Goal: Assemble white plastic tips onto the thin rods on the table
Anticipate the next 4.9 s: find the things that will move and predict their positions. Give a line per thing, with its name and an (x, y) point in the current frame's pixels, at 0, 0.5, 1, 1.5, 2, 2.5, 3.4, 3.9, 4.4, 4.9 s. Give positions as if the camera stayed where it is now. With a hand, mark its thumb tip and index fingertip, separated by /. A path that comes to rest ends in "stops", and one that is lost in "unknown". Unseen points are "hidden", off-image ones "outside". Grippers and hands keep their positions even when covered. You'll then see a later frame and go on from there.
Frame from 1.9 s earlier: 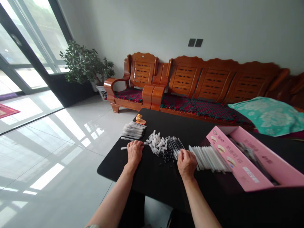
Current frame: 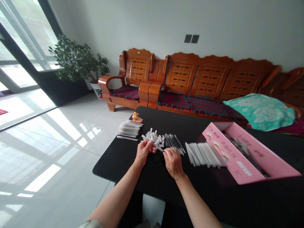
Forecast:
translucent white pen: (156, 147) (156, 147) (155, 147) (156, 147) (156, 147) (156, 147) (148, 141) (135, 139) (155, 146) (158, 148)
left hand: (152, 141)/(153, 144) (153, 141)/(153, 144) (153, 141)/(153, 144) (153, 141)/(153, 144) (153, 141)/(153, 144) (154, 142)/(154, 145) (149, 139)/(149, 143) (136, 137)/(138, 138) (154, 143)/(155, 143) (151, 141)/(154, 140)
right hand: (165, 152)/(163, 153) (165, 153)/(163, 153) (165, 152)/(163, 152) (165, 153)/(163, 153) (165, 152)/(164, 153) (165, 152)/(164, 153) (166, 151)/(165, 149) (176, 150)/(173, 150) (173, 151)/(172, 147) (164, 154)/(163, 155)

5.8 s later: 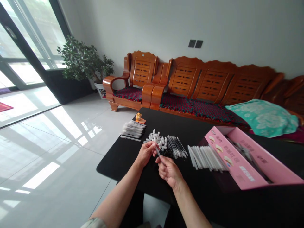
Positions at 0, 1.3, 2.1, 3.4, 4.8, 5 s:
translucent white pen: (158, 153) (158, 154) (202, 156) hidden hidden hidden
translucent white pen: (131, 139) (131, 139) (131, 139) (131, 139) (150, 138) (150, 138)
left hand: (156, 144)/(158, 146) (153, 141)/(154, 145) (157, 145)/(156, 143) (136, 143)/(139, 140) (151, 137)/(152, 139) (151, 136)/(151, 140)
right hand: (161, 154)/(157, 161) (159, 158)/(158, 163) (198, 152)/(200, 156) (179, 154)/(177, 155) (162, 143)/(159, 152) (162, 144)/(160, 153)

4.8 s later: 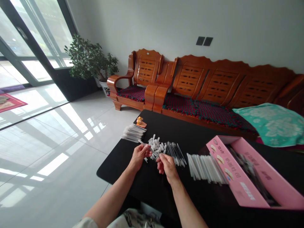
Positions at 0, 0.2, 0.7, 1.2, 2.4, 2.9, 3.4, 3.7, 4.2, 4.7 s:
translucent white pen: (148, 148) (148, 148) (148, 148) (148, 148) (144, 147) (145, 147) (139, 143) (140, 144) (157, 156) (157, 158)
thin ink refill rod: hidden hidden hidden hidden hidden hidden (162, 156) (181, 154) hidden hidden
left hand: (149, 145)/(150, 147) (150, 145)/(150, 147) (150, 145)/(150, 148) (150, 145)/(150, 148) (147, 144)/(148, 148) (147, 144)/(147, 148) (141, 140)/(142, 143) (141, 140)/(142, 143) (160, 151)/(161, 151) (158, 149)/(161, 154)
right hand: (160, 153)/(157, 160) (160, 154)/(158, 161) (159, 154)/(158, 162) (158, 156)/(158, 160) (161, 158)/(162, 162) (162, 161)/(162, 162) (169, 162)/(168, 165) (183, 161)/(181, 163) (162, 159)/(159, 165) (160, 161)/(155, 169)

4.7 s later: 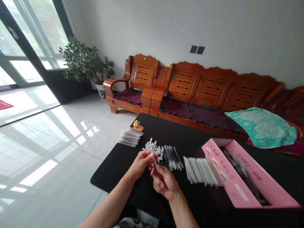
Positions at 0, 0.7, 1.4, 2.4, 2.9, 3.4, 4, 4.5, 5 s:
translucent white pen: (155, 162) (156, 162) (157, 167) (198, 171) hidden hidden hidden hidden hidden
left hand: (155, 153)/(158, 158) (154, 150)/(157, 156) (154, 149)/(156, 154) (146, 150)/(145, 148) (134, 148)/(136, 145) (131, 149)/(133, 147) (132, 151)/(133, 150) (135, 152)/(135, 153) (135, 150)/(136, 152)
right hand: (157, 165)/(152, 174) (158, 163)/(153, 172) (157, 161)/(150, 168) (197, 165)/(196, 167) (191, 163)/(191, 165) (183, 165)/(182, 165) (179, 166)/(178, 166) (177, 166)/(175, 166) (175, 168)/(173, 169)

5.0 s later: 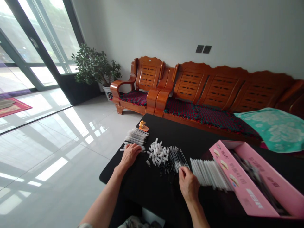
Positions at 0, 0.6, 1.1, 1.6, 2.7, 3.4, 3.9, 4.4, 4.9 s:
translucent white pen: (132, 151) (159, 157) (158, 152) (159, 153) (158, 152) (158, 152) (158, 152) (150, 149) (154, 151)
left hand: (141, 150)/(142, 151) (166, 159)/(168, 158) (159, 148)/(159, 150) (159, 148)/(160, 151) (159, 148)/(159, 151) (158, 148)/(158, 151) (158, 148)/(158, 151) (153, 144)/(152, 147) (156, 148)/(155, 151)
right hand: (181, 169)/(179, 170) (172, 160)/(169, 168) (171, 159)/(166, 165) (172, 159)/(169, 167) (170, 159)/(166, 166) (170, 159)/(166, 165) (167, 162)/(166, 165) (169, 164)/(169, 167) (168, 161)/(165, 163)

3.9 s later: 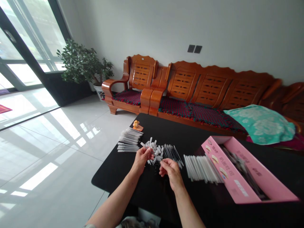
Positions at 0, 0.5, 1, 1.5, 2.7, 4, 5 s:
translucent white pen: (152, 151) (144, 148) (147, 150) (133, 144) (158, 160) (194, 165) hidden
thin ink refill rod: hidden hidden (160, 158) (178, 156) hidden hidden hidden
left hand: (152, 148)/(152, 150) (146, 144)/(146, 147) (150, 147)/(149, 150) (137, 140)/(138, 141) (158, 151)/(160, 155) (148, 154)/(148, 153) (136, 150)/(137, 151)
right hand: (161, 160)/(160, 163) (163, 162)/(163, 165) (162, 160)/(159, 161) (180, 163)/(179, 166) (159, 161)/(157, 169) (193, 162)/(193, 163) (174, 165)/(173, 164)

